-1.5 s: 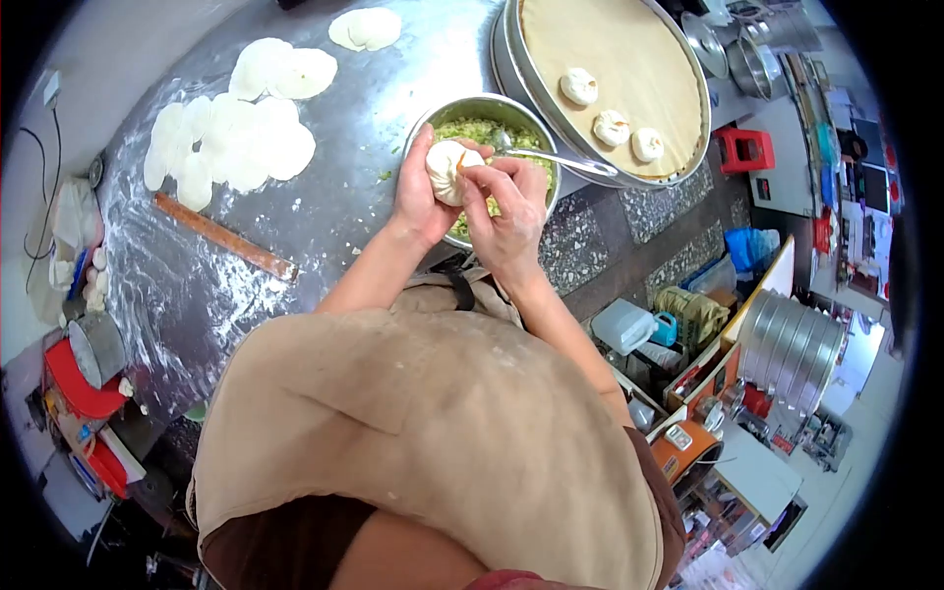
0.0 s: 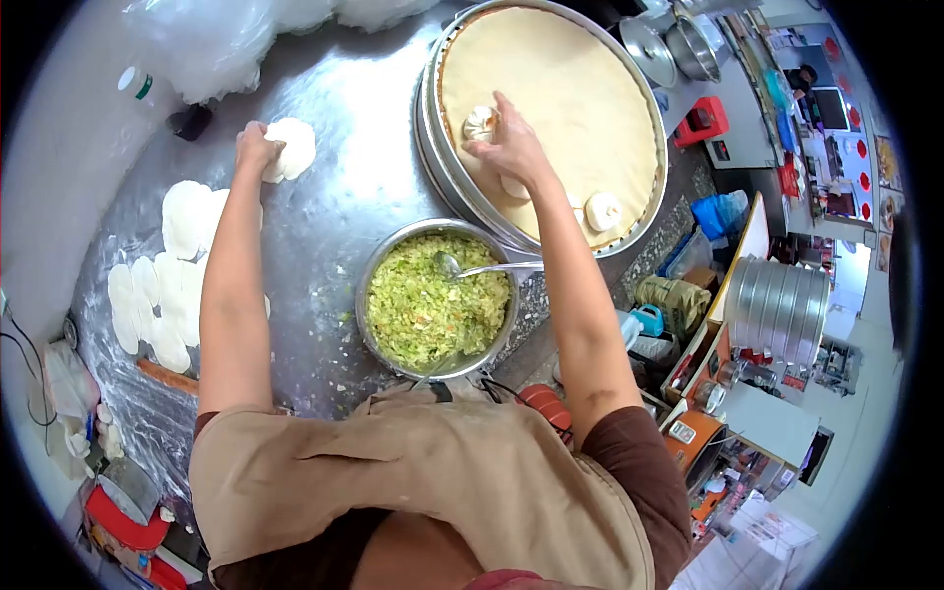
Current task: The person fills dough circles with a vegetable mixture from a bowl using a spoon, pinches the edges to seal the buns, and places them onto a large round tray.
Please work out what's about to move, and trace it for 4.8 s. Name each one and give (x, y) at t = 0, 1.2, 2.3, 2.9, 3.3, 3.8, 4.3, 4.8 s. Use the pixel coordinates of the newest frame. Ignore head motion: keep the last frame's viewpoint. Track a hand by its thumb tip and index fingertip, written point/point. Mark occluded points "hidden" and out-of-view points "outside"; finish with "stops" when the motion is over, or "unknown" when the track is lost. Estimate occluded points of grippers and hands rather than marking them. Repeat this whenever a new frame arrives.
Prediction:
dough circle for a bun: (292, 146) (329, 394) (421, 360) (360, 361) (412, 360) (416, 340) (392, 310) (415, 359)
small metal spoon: hidden (465, 329) (444, 357) (464, 331) (464, 331) (433, 334) (458, 338) (450, 371)
left hand: (279, 142)/(262, 131) (287, 396)/(318, 347) (376, 324)/(419, 309) (312, 341)/(350, 317) (365, 320)/(412, 307) (368, 302)/(413, 287) (344, 281)/(389, 262) (397, 326)/(419, 298)
right hand: (476, 141)/(497, 96) (467, 345)/(472, 343) (455, 389)/(455, 381) (461, 336)/(457, 331) (482, 372)/(484, 355) (447, 377)/(442, 371) (482, 381)/(466, 374) (456, 332)/(446, 327)

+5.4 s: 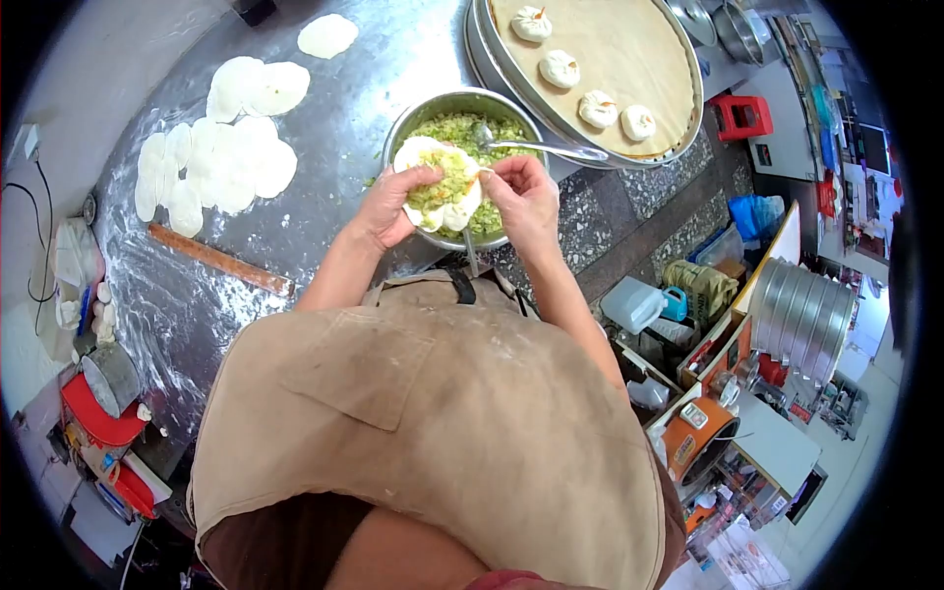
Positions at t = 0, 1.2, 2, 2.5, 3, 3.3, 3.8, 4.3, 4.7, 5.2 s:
dough circle for a bun: (438, 183) (457, 197) (451, 202) (453, 185) (452, 190) (450, 184) (455, 186) stops
left hand: (440, 173)/(451, 148) (465, 172)/(475, 165) (463, 189)/(468, 183) (461, 167)/(473, 147) (459, 184)/(474, 161) (451, 171)/(461, 157) (454, 175)/(470, 162) (447, 189)/(466, 152) (455, 180)/(470, 162) (452, 174)/(464, 148)
right hand: (484, 173)/(487, 170) (494, 187)/(500, 186) (485, 189)/(492, 186) (485, 183)/(492, 177) (481, 194)/(486, 184) (480, 187)/(485, 176) (478, 196)/(485, 189) (481, 191)/(491, 190) (474, 202)/(481, 192) (480, 193)/(490, 185)

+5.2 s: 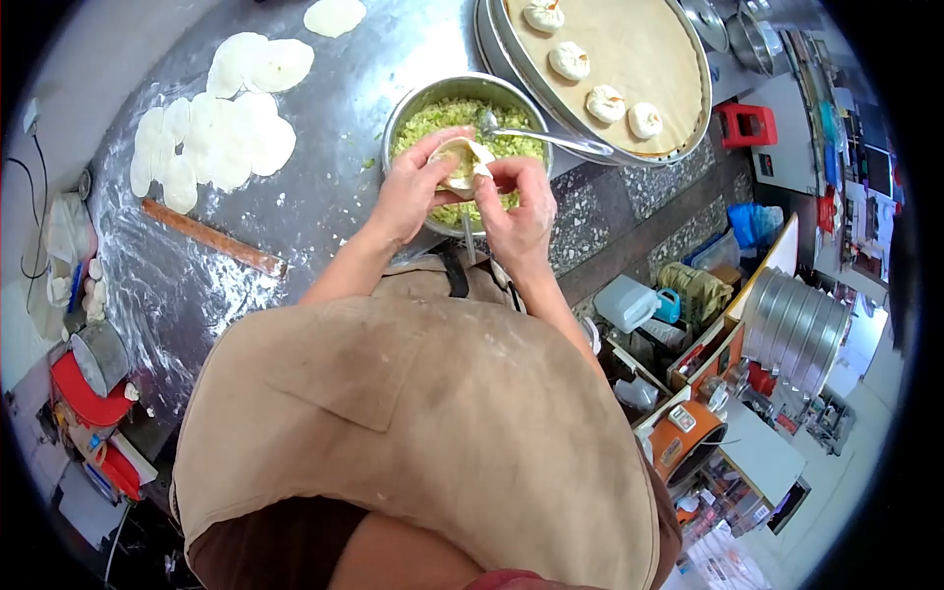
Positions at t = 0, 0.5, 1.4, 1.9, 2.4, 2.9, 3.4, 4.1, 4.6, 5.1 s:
dough circle for a bun: (462, 165) (455, 175) (454, 186) (458, 176) (452, 190) (440, 190) (447, 210) (434, 179) (432, 185) (460, 156)
left hand: (455, 158)/(468, 132) (455, 164)/(476, 156) (452, 178)/(478, 161) (452, 133)/(481, 151) (445, 131)/(473, 170) (400, 129)/(466, 156) (441, 136)/(491, 181) (383, 137)/(454, 143) (389, 144)/(454, 148) (434, 109)/(490, 130)
right hand: (483, 178)/(494, 171) (477, 187)/(483, 176) (479, 191)/(484, 182) (487, 178)/(495, 166) (473, 195)/(477, 184) (474, 198)/(480, 181) (482, 218)/(485, 204) (455, 195)/(467, 192) (454, 194)/(458, 195) (479, 164)/(493, 165)

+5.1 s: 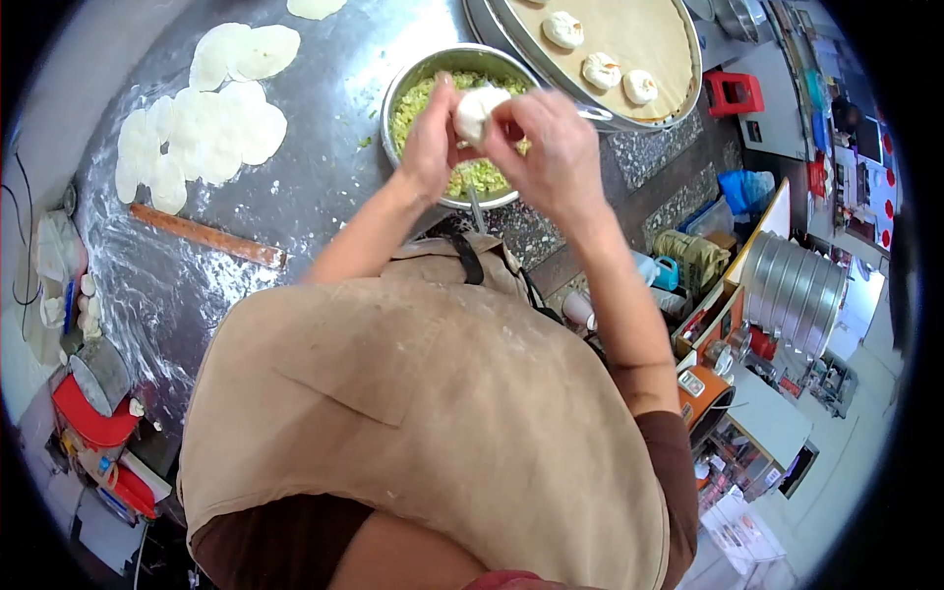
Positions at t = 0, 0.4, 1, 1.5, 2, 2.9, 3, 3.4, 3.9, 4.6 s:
dough circle for a bun: (479, 115) (399, 113) (366, 119) (415, 128) (451, 123) (625, 96) (669, 88) (662, 87) (670, 90) (670, 90)
left hand: (440, 75)/(496, 96) (360, 78)/(413, 88) (325, 90)/(374, 89) (374, 91)/(427, 100) (410, 88)/(456, 98) (513, 103)/(508, 109) (500, 135)/(505, 109) (444, 147)/(467, 127) (444, 150)/(477, 131) outside/(283, 6)
right hand: (492, 127)/(507, 127) (460, 204)/(479, 169) (473, 185)/(479, 183) (479, 148)/(485, 143) (466, 146)/(473, 136) (614, 110)/(627, 80) (660, 93)/(675, 74) (657, 92)/(665, 77) (572, 28)/outside (520, 202)/(543, 179)

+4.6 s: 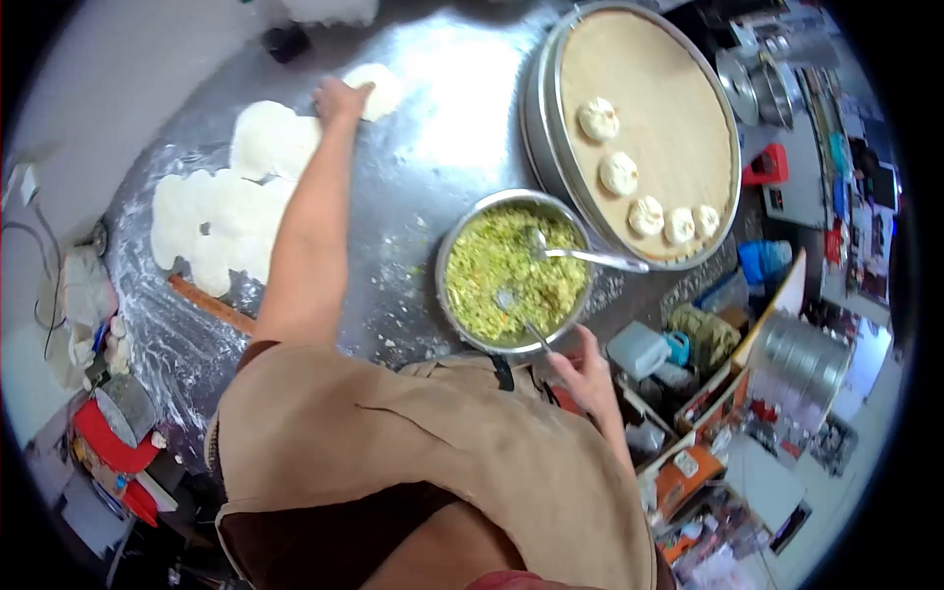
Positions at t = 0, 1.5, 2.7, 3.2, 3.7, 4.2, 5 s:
dough circle for a bun: (370, 91) (485, 309) (469, 307) (519, 299) (484, 297) (500, 321) (507, 333)
small metal spoon: (528, 326) (578, 345) (571, 340) (549, 334) (560, 338) (544, 383) (544, 383)
left hand: (370, 85)/(330, 87) (465, 284)/(495, 273) (429, 277)/(472, 266) (483, 264)/(523, 258) (446, 266)/(488, 255) (503, 321)/(518, 292) (522, 337)/(527, 304)
right hand: (553, 357)/(576, 329) (578, 344)/(568, 331) (579, 330)/(567, 317) (530, 358)/(544, 350) (547, 351)/(557, 331) (538, 331)/(535, 327) (552, 333)/(550, 327)

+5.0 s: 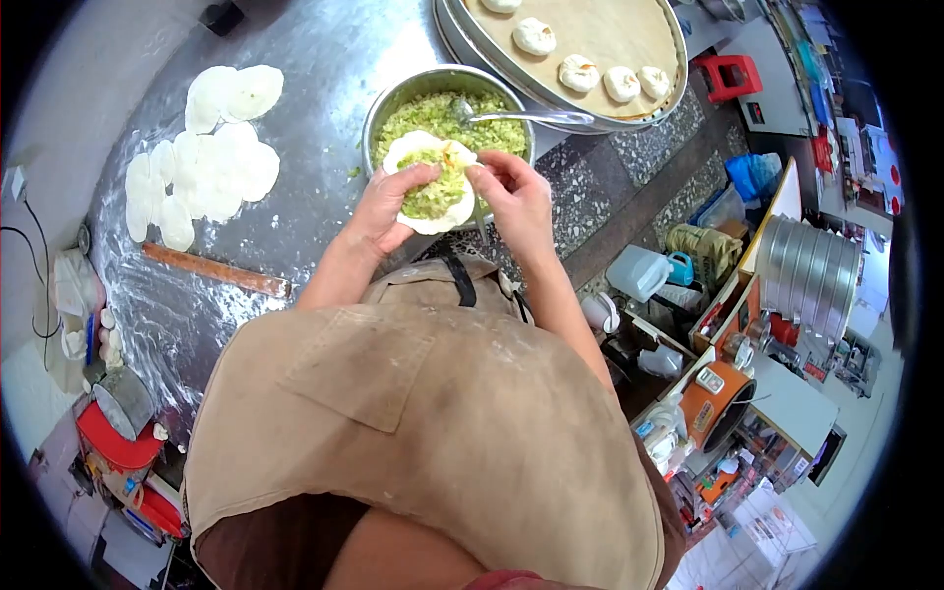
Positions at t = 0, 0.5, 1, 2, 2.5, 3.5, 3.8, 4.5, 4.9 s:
dough circle for a bun: (431, 181) (433, 187) (434, 195) (425, 200) (427, 151) (442, 158) (443, 164) (455, 167) (459, 162)
left hand: (438, 169)/(443, 144) (442, 178)/(451, 157) (446, 189)/(457, 172) (436, 182)/(453, 165) (442, 152)/(441, 125) (444, 154)/(460, 134) (447, 155)/(458, 141) (434, 148)/(466, 137) (443, 143)/(467, 133)
right hand: (477, 168)/(479, 169) (471, 175)/(477, 173) (467, 181)/(475, 179) (462, 184)/(468, 174) (466, 162)/(473, 146) (470, 166)/(478, 158) (475, 170)/(484, 161) (476, 177)/(484, 171) (478, 178)/(488, 171)

